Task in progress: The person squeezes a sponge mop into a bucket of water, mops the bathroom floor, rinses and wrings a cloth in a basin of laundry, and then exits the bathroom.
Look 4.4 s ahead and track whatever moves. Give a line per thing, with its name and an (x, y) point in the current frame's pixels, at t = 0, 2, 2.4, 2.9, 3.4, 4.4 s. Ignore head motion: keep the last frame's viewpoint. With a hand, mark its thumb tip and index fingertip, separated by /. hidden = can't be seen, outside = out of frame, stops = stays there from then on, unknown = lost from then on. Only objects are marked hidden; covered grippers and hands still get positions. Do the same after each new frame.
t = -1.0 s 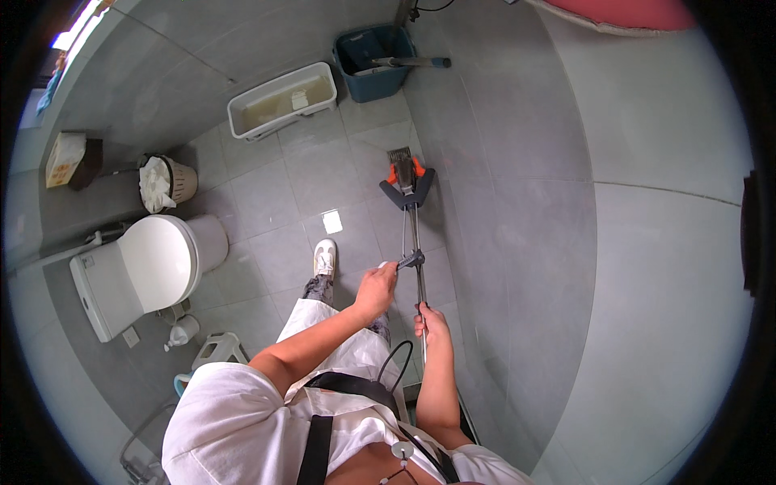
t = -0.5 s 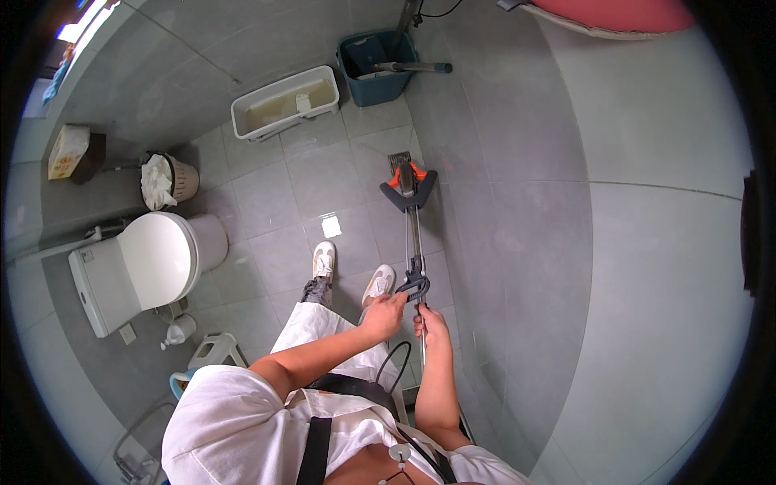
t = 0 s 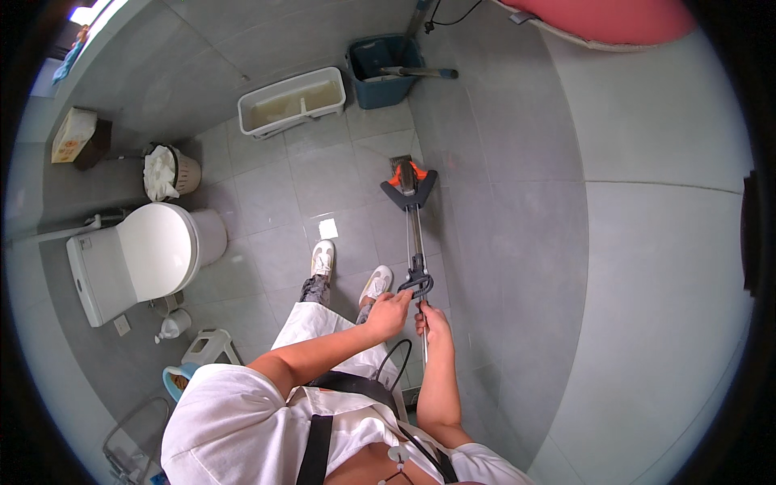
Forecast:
sponge mop with metal handle: (418, 264) (221, 126) (229, 56) outside (159, 3) hidden
left hand: (404, 308)/(409, 292) (161, 201)/(168, 195) (150, 155)/(156, 150) (139, 144)/(144, 141) (132, 174)/(136, 170) (226, 416)/(228, 411)
right hand: (422, 300)/(417, 306) (307, 143)/(311, 148) (298, 54)/(307, 59) (256, 26)/(260, 25) (221, 30)/(221, 26) (115, 354)/(116, 351)

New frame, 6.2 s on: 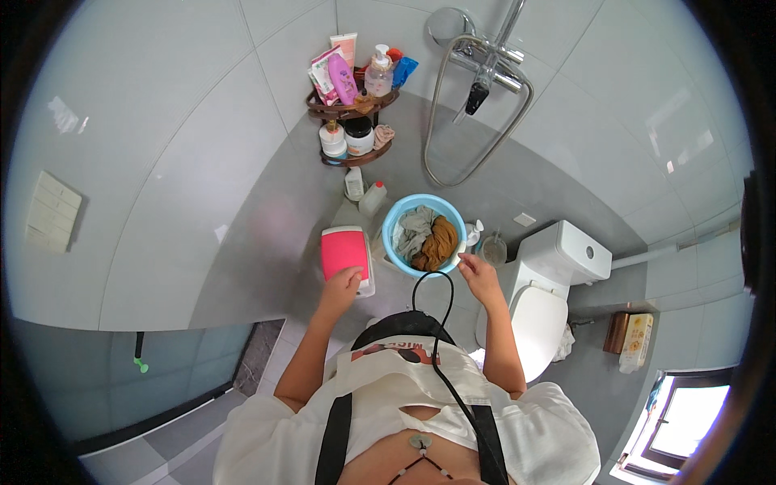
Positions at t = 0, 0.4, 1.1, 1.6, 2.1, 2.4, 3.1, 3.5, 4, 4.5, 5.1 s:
left hand: (358, 276)/(360, 270) (359, 277)/(361, 270) (333, 323)/(327, 316) (304, 353)/(299, 345) (277, 389)/(277, 379) (295, 385)/(297, 375) (342, 445)/(345, 437) (330, 462)/(332, 454) (278, 445)/(279, 437) (248, 417)/(251, 409) (291, 381)/(292, 372)
right hand: (462, 266)/(463, 256) (461, 264)/(460, 254) (385, 243)/(377, 237) (346, 279)/(339, 272) (325, 351)/(324, 336) (377, 382)/(377, 369) (430, 458)/(429, 450) (417, 470)/(417, 461) (368, 454)/(366, 444) (325, 434)/(327, 422) (389, 390)/(392, 379)

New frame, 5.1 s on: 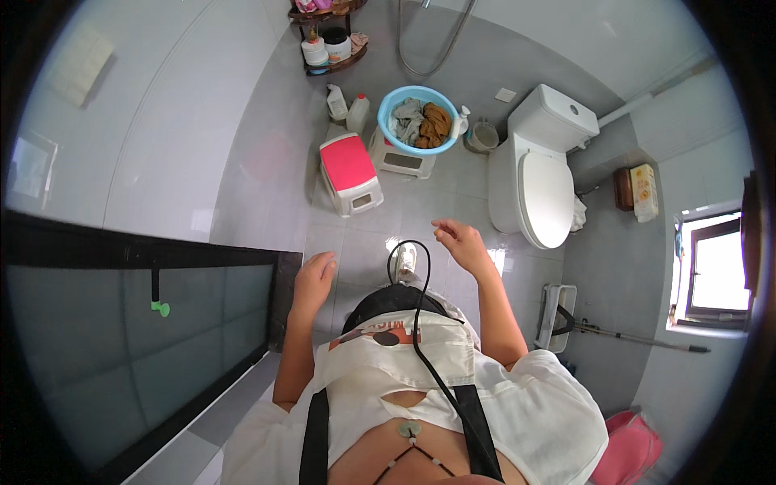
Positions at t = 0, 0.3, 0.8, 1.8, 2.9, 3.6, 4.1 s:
left hand: (333, 265)/(332, 255) (368, 209)/(366, 202) (391, 168)/(388, 163) (396, 154)/(395, 152) (394, 160)/(392, 157) (395, 158)/(394, 156) (390, 145)/(390, 144)
right hand: (440, 232)/(438, 223) (454, 176)/(450, 169) (456, 150)/(452, 145) (425, 149)/(421, 147) (413, 154)/(408, 150) (426, 140)/(423, 142) (436, 129)/(430, 131)

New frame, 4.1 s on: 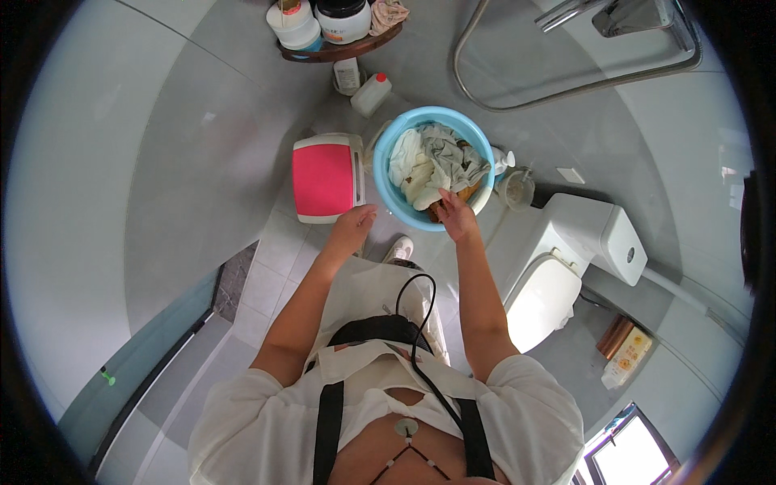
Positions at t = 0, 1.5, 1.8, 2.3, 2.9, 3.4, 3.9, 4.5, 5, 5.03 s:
cream towel: (424, 186) (605, 353) (589, 332) (597, 297) (561, 322) (557, 298) (538, 259) (592, 384) (532, 376) (526, 381)
left hand: (371, 216)/(374, 209) (452, 130)/(468, 133) (433, 127)/(447, 128) (360, 102)/(380, 101) (427, 81)/(480, 83) outside/(675, 65) outside/(659, 8) outside (367, 28)/(415, 22) (365, 26)/(415, 22)
right hand: (453, 193)/(446, 188) (666, 320)/(666, 331) (667, 297)/(666, 302) (700, 286)/(701, 255) (604, 252)/(583, 242) (488, 215)/(477, 197) (474, 178)/(449, 168) (652, 245)/(644, 229) (660, 251)/(651, 226) (657, 255)/(650, 229)

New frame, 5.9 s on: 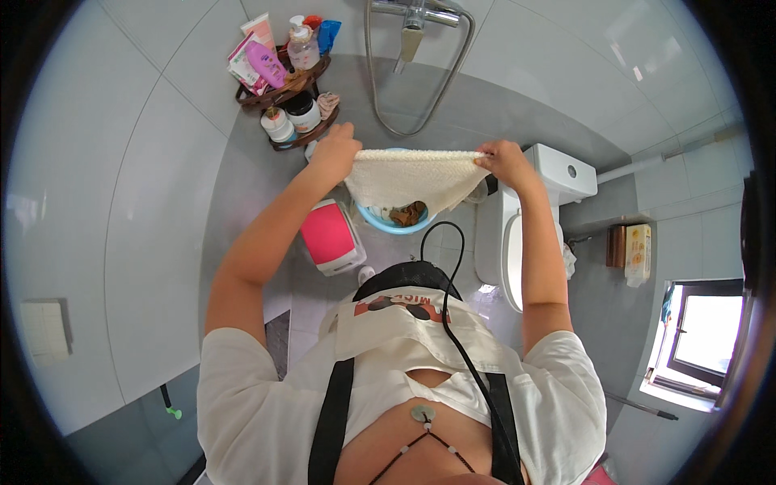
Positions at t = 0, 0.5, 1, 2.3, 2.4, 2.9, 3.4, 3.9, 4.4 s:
cream towel: (416, 177) (427, 125) (404, 169) (357, 278) (354, 291) (335, 390) (294, 419) (296, 415) (317, 395)
left hand: (353, 163)/(354, 151) (333, 103)/(356, 101) (352, 155)/(364, 150) (293, 284)/(281, 256) (292, 291)/(280, 266) (266, 368)/(255, 351) (229, 392)/(233, 381) (238, 400)/(235, 373) (267, 374)/(270, 361)
right hand: (482, 158)/(480, 153) (536, 113)/(511, 106) (455, 169)/(449, 151) (443, 278)/(440, 263) (443, 288)/(441, 272) (425, 398)/(433, 392) (387, 431)/(392, 420) (379, 426)/(385, 405) (384, 405)/(386, 389)

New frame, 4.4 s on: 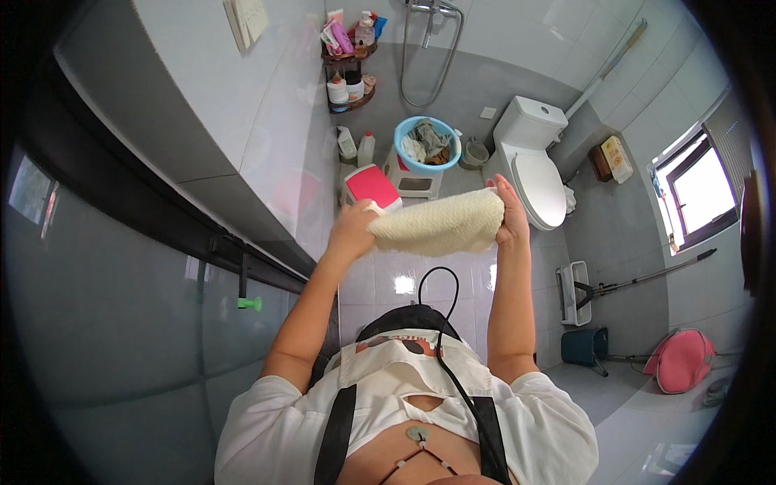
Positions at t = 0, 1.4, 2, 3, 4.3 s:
cream towel: (436, 223) (483, 176) (461, 143) (551, 152) (640, 224)
left hand: (373, 236)/(379, 214) (433, 174)/(432, 170) (439, 129)/(452, 131) (538, 133)/(547, 143) (638, 210)/(636, 221)
right hand: (501, 181)/(495, 176) (496, 174)/(497, 160) (467, 131)/(468, 125) (554, 159)/(566, 148) (651, 226)/(650, 231)

